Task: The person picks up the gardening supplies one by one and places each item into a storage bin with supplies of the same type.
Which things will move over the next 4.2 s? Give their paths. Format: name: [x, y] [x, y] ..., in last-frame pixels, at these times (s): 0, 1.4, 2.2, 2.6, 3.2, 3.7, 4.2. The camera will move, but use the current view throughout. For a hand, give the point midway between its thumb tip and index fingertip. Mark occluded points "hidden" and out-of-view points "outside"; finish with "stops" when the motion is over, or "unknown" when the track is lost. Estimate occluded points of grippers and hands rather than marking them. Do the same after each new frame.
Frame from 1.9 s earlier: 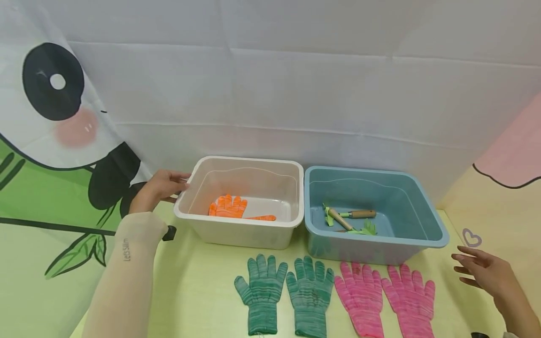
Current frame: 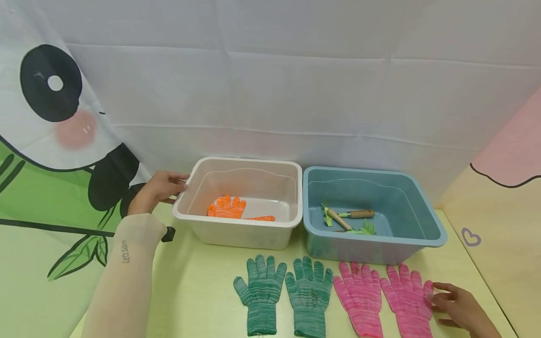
pink knit glove: [411, 303] [409, 302] [410, 301] [410, 302] [409, 301] [403, 301] [387, 298]
right hand: [423, 291] [413, 288] [412, 290] [410, 289] [405, 285] [395, 285] [381, 281]

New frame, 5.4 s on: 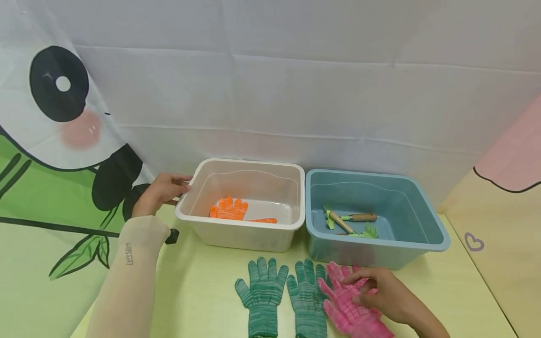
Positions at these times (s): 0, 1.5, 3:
pink knit glove: [350, 303] [310, 280] [290, 229]
right hand: [340, 291] [302, 262] [292, 215]

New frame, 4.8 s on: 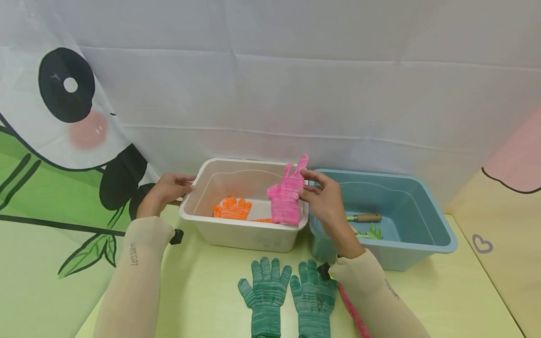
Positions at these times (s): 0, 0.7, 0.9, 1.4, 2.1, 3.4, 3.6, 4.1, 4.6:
pink knit glove: [287, 193] [281, 214] stops
right hand: [293, 182] [290, 184] [291, 187] [301, 199] [312, 226] [331, 260] [336, 262] [345, 267] [351, 272]

